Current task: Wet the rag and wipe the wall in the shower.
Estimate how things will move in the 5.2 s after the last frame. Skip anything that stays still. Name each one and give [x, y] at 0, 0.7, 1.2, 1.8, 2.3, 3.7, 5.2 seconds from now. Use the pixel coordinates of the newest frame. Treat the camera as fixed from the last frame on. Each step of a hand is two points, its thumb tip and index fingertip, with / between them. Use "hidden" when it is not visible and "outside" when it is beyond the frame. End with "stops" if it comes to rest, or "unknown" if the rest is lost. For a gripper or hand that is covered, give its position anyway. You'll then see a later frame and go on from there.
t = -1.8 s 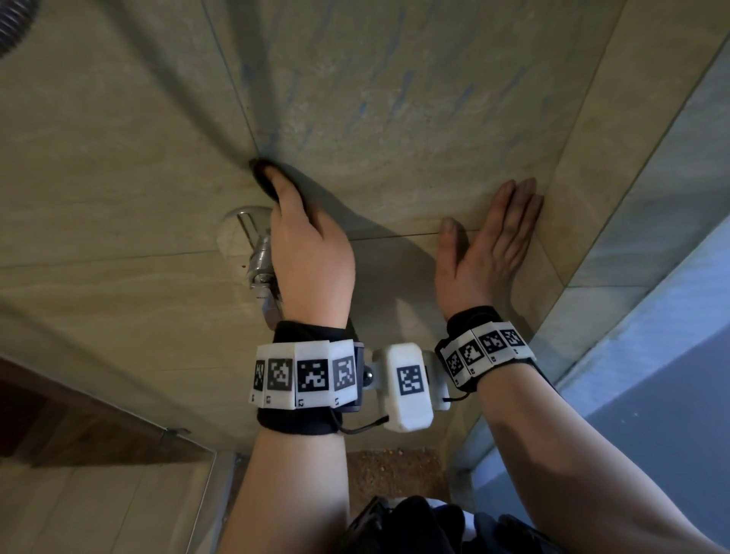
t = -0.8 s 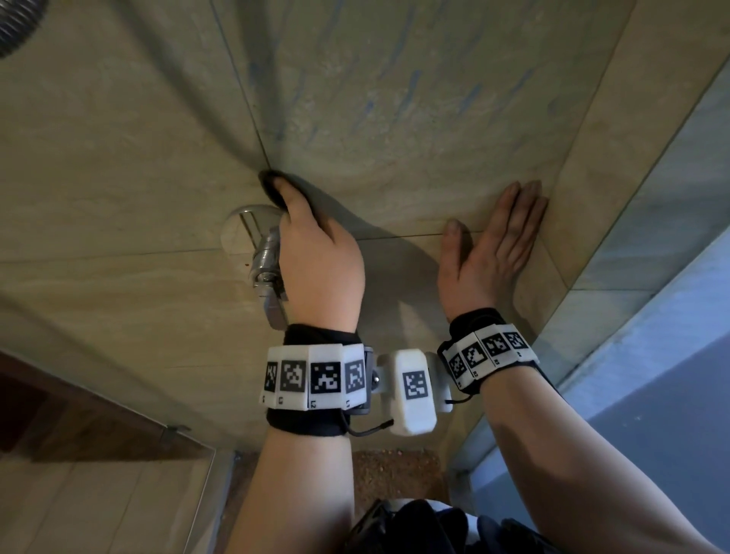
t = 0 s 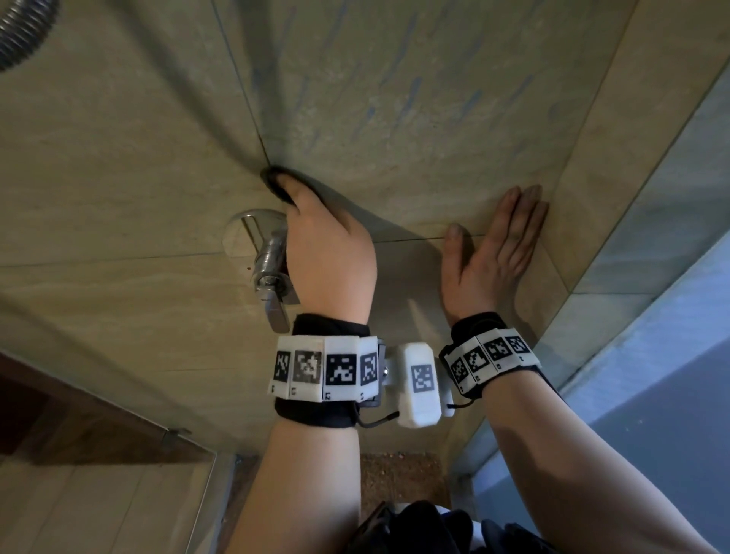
dark green rag: [276, 183] [301, 170] [307, 151] [384, 129] [345, 154] [408, 118] [437, 167]
left hand: [326, 203]/[263, 168] [355, 197]/[293, 152] [357, 191]/[304, 133] [391, 190]/[392, 118] [364, 206]/[350, 135] [417, 177]/[418, 103] [429, 212]/[458, 153]

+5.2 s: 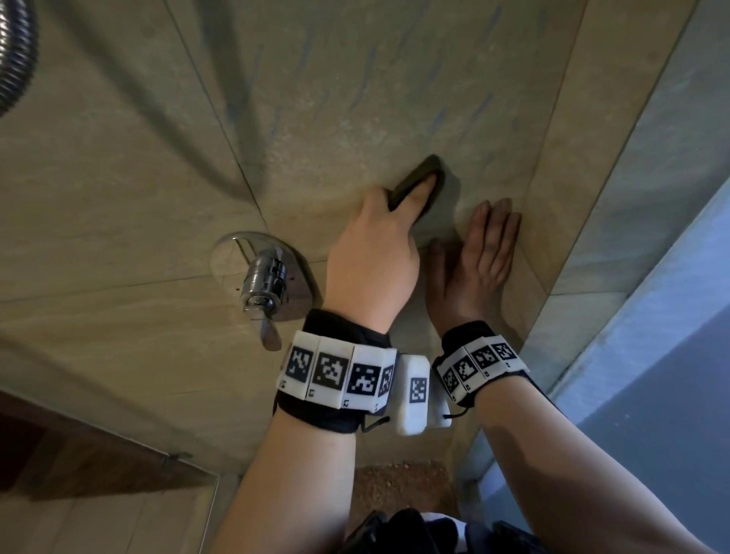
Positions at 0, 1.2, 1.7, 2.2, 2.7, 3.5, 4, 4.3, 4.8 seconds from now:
dark green rag: [412, 182] [434, 144] [437, 140] [423, 105] [425, 167] [371, 269] [377, 262] [371, 274] [429, 294]
left hand: [407, 225]/[431, 168] [418, 196]/[451, 133] [419, 191]/[455, 130] [412, 168]/[436, 92] [419, 215]/[446, 155] [350, 202]/[372, 217] [334, 185]/[351, 190] [331, 195]/[344, 200] [378, 226]/[390, 233]
right hand: [440, 240]/[487, 208] [443, 243]/[488, 206] [441, 244]/[488, 206] [441, 244]/[488, 207] [443, 243]/[484, 208] [415, 192]/[385, 198] [408, 241]/[403, 237] [414, 263]/[417, 249] [485, 218]/[476, 205]

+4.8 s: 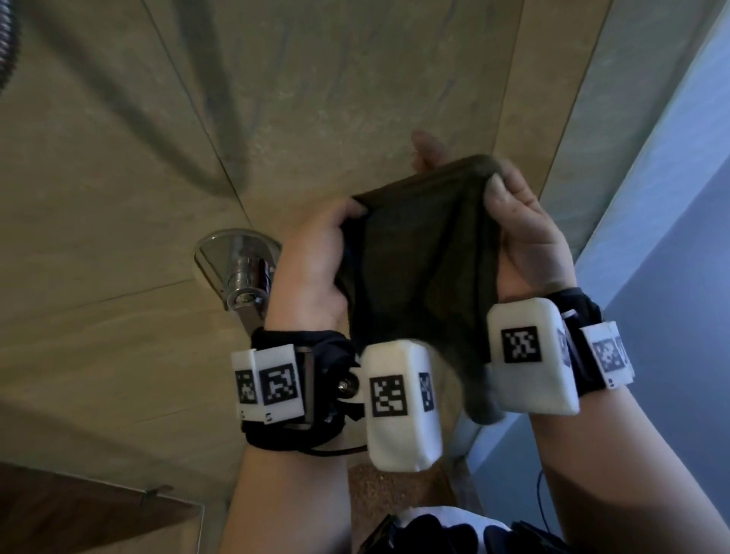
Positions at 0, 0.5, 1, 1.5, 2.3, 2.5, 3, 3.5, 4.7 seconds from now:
dark green rag: [422, 260] [449, 260] [435, 283] [429, 276] [418, 306] [427, 304] [418, 297] [417, 278] [418, 268]
left hand: [364, 206]/[377, 212] [323, 186]/[276, 182] [354, 180]/[211, 191] stops
right hand: [468, 182]/[459, 171] [447, 197]/[479, 144] [432, 214]/[472, 144] [426, 210]/[458, 131] [415, 244]/[436, 174] [431, 243]/[471, 176] [424, 227]/[461, 151] [407, 213]/[411, 125] [410, 203]/[419, 110]

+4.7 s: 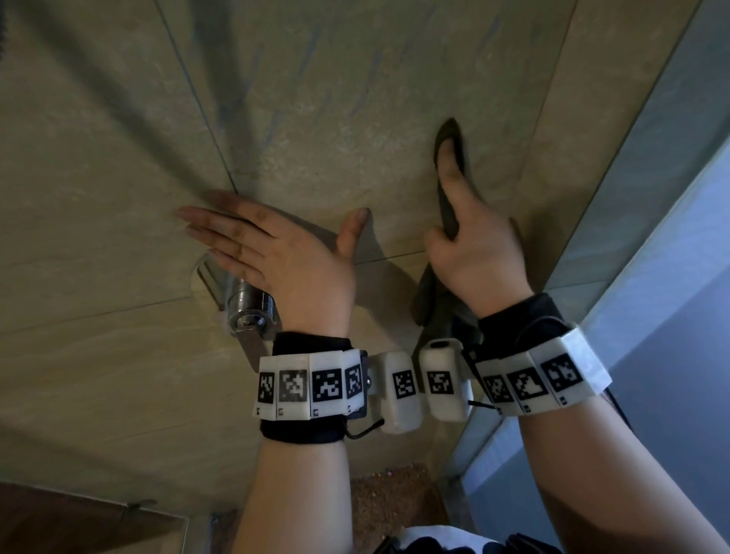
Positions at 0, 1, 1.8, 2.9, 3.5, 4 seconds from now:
dark green rag: [436, 297] [430, 295] [444, 286] [436, 289] [448, 302] [446, 273]
left hand: [371, 202]/[220, 207] [371, 202]/[221, 207] [374, 202]/[222, 208] [373, 201]/[220, 206] [342, 182]/[179, 194] [342, 181]/[177, 186]
right hand: [430, 226]/[446, 129] [447, 224]/[518, 159] [443, 205]/[511, 112] [443, 212]/[513, 127] [452, 236]/[517, 158] [452, 197]/[504, 98]

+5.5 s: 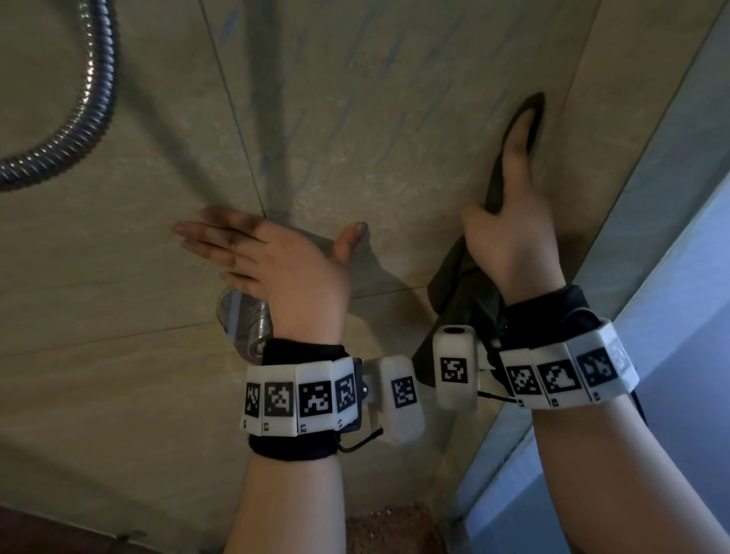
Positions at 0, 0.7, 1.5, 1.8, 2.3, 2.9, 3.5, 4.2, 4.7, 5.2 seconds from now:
dark green rag: [465, 280] [477, 256] [426, 314] [448, 298] [436, 304] [464, 272] [442, 290] [409, 354] [398, 348] [385, 321]
left hand: [364, 222]/[215, 220] [366, 221]/[213, 220] [363, 221]/[215, 221] [366, 221]/[215, 223] [364, 222]/[216, 221] [365, 219]/[214, 220] [365, 220]/[210, 220] [334, 225]/[174, 212] [321, 219]/[147, 194] [322, 230]/[150, 190]
right hand: [475, 201]/[538, 100] [491, 174]/[563, 69] [423, 250]/[438, 161] [458, 223]/[515, 129] [448, 233]/[519, 147] [479, 194]/[539, 90] [440, 213]/[467, 109] [386, 292]/[366, 219] [371, 279]/[360, 193] [385, 246]/[406, 152]

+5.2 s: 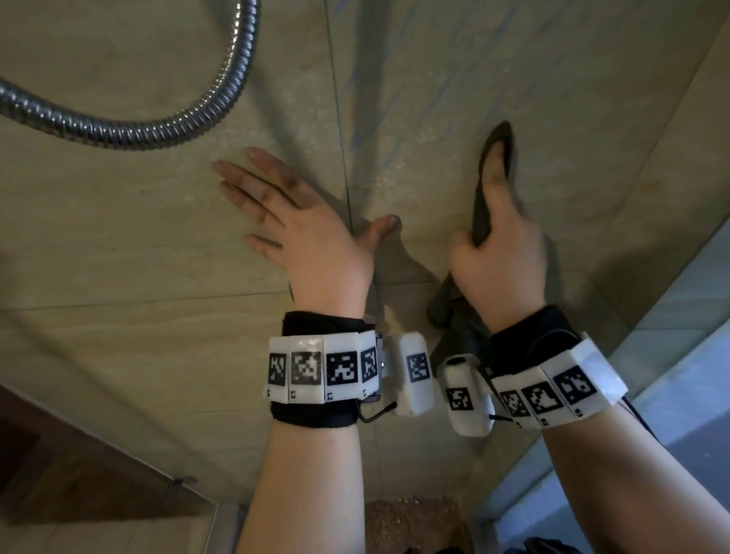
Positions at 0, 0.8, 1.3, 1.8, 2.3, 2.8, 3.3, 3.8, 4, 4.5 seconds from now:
dark green rag: [455, 306] [460, 290] [470, 272] [444, 308] [450, 317] [446, 312] [445, 321] [436, 318] [450, 308] [443, 319]
left hand: [399, 211]/[248, 161] [399, 214]/[253, 161] [398, 214]/[251, 162] [399, 213]/[250, 162] [392, 225]/[249, 162] [390, 228]/[248, 160] [383, 232]/[248, 162] [377, 243]/[250, 161] [372, 231]/[249, 157] [381, 201]/[236, 126]
right hand: [462, 230]/[497, 133] [470, 211]/[500, 105] [481, 188]/[525, 70] [433, 231]/[446, 127] [414, 252]/[369, 180] [418, 239]/[385, 157] [402, 261]/[349, 192] [392, 249]/[345, 178] [428, 232]/[391, 151] [419, 241]/[380, 164]

